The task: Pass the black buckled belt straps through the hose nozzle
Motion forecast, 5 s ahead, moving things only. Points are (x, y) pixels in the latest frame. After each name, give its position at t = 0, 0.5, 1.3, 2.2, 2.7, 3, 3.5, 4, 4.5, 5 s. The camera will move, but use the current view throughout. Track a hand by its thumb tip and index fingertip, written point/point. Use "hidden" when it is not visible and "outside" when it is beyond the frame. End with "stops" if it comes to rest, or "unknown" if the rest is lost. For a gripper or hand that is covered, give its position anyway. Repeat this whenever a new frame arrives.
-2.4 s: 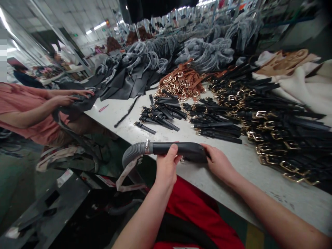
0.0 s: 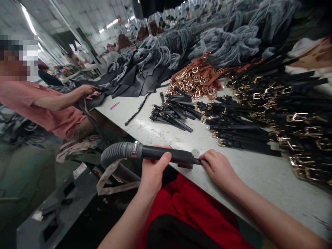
black hose nozzle with gray ribbed hose: (167, 155) (156, 155) (151, 157) (183, 161) (170, 156) (173, 156) (146, 171) (154, 169) (187, 157) (170, 159)
black buckled strap: (198, 162) (190, 161) (191, 164) (213, 167) (208, 167) (209, 170) (194, 170) (200, 168) (218, 166) (211, 172)
left hand: (167, 154)/(160, 149) (149, 150)/(150, 150) (141, 152)/(144, 151) (180, 159)/(174, 154) (178, 151)/(173, 148) (173, 150)/(170, 148) (141, 167)/(139, 164) (149, 166)/(147, 162) (187, 154)/(181, 150) (170, 153)/(167, 151)
right hand: (203, 160)/(200, 160) (203, 160)/(200, 160) (200, 162)/(200, 160) (209, 166)/(207, 165) (211, 166)/(207, 165) (212, 166)/(208, 166) (197, 167)/(200, 167) (198, 168)/(199, 167) (213, 166)/(209, 164) (211, 166)/(207, 163)

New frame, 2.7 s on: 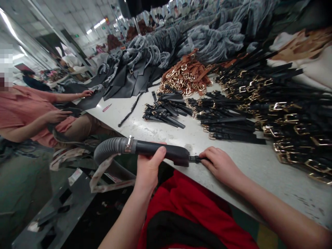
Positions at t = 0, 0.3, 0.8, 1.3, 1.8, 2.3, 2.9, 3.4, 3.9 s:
black hose nozzle with gray ribbed hose: (162, 151) (166, 151) (140, 168) (147, 165) (179, 151) (162, 154) (150, 176) (151, 178) (148, 178)
black buckled strap: (198, 159) (201, 160) (191, 158) (193, 158) (207, 155) (198, 160) (201, 171) stops
left hand: (169, 146)/(165, 144) (164, 146)/(163, 145) (133, 164)/(133, 162) (142, 163)/(140, 159) (178, 148)/(173, 145) (161, 148)/(159, 147) (149, 173)/(143, 167) (148, 174)/(143, 168) (146, 175)/(141, 169)
right hand: (203, 159)/(201, 158) (204, 159)/(201, 159) (191, 161)/(193, 161) (192, 162)/(193, 161) (206, 159)/(202, 158) (204, 159)/(200, 156) (199, 173)/(201, 168) (201, 171)/(197, 168) (203, 174)/(198, 165)

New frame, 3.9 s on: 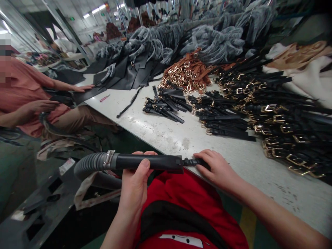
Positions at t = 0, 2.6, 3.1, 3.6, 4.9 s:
black hose nozzle with gray ribbed hose: (149, 163) hidden hidden (144, 164) (167, 148)
black buckled strap: hidden (176, 127) (181, 140) (188, 157) (195, 155)
right hand: (198, 164)/(193, 157) (179, 131)/(176, 127) unknown

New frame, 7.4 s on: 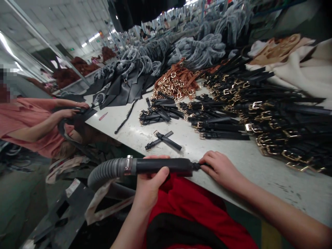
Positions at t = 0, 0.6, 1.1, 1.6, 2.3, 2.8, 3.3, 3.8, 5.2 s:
black hose nozzle with gray ribbed hose: (164, 166) (156, 174) (143, 177) (132, 181) (137, 181) (136, 183) (133, 187) (132, 189) (173, 166)
black buckled strap: (198, 166) (197, 165) (196, 166) (209, 167) (209, 166) (208, 168) (202, 167) (198, 166) (207, 168)
left hand: (170, 165)/(160, 159) (156, 176)/(148, 169) (139, 175)/(134, 170) (128, 180)/(126, 174) (133, 182)/(131, 174) (132, 184)/(130, 176) (130, 188)/(128, 179) (130, 190)/(127, 181) (172, 166)/(165, 159)
right hand: (203, 164)/(201, 164) (203, 164)/(201, 164) (207, 167)/(209, 169) (216, 168)/(213, 171) (204, 166)/(201, 162) (203, 169)/(204, 167) (203, 167)/(202, 168) (198, 163)/(202, 167) (211, 169)/(208, 169)

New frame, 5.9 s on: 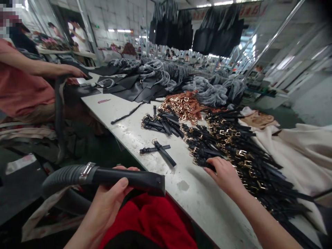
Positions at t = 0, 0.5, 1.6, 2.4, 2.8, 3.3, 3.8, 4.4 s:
black hose nozzle with gray ribbed hose: (130, 180) (118, 178) (172, 172) (178, 174) (171, 173) (146, 182) (169, 183) (162, 176)
black buckled strap: (164, 154) (162, 153) (195, 188) (193, 187) (188, 186) (189, 196) (195, 196) (194, 192)
left hand: (126, 176)/(124, 169) (111, 175)/(110, 168) (171, 174)/(164, 166) (180, 177)/(172, 167) (176, 175)/(166, 165) (148, 180)/(140, 171) (167, 186)/(159, 175) (166, 177)/(157, 168)
right hand: (204, 167)/(206, 164) (165, 160)/(168, 152) (189, 189)/(187, 185) (194, 186)/(191, 186) (194, 185)/(191, 185) (192, 198)/(191, 193) (193, 196)/(190, 193) (195, 196)/(191, 190)

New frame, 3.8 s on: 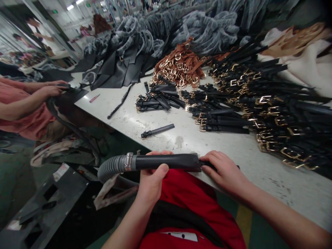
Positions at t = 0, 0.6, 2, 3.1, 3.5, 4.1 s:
black hose nozzle with gray ribbed hose: (168, 162) (156, 158) (160, 154) (106, 166) (133, 159) (174, 151)
black buckled strap: (158, 131) (158, 131) (158, 131) (159, 138) (192, 154) (201, 153)
left hand: (164, 167)/(156, 157) (159, 159)/(151, 151) (157, 153)/(151, 147) (99, 167)/(99, 162) (132, 159)/(128, 152) (175, 154)/(165, 146)
right hand: (203, 165)/(200, 162) (205, 164)/(200, 160) (214, 163)/(212, 162) (163, 139)/(162, 138) (196, 153)/(195, 152) (197, 151)/(194, 151)

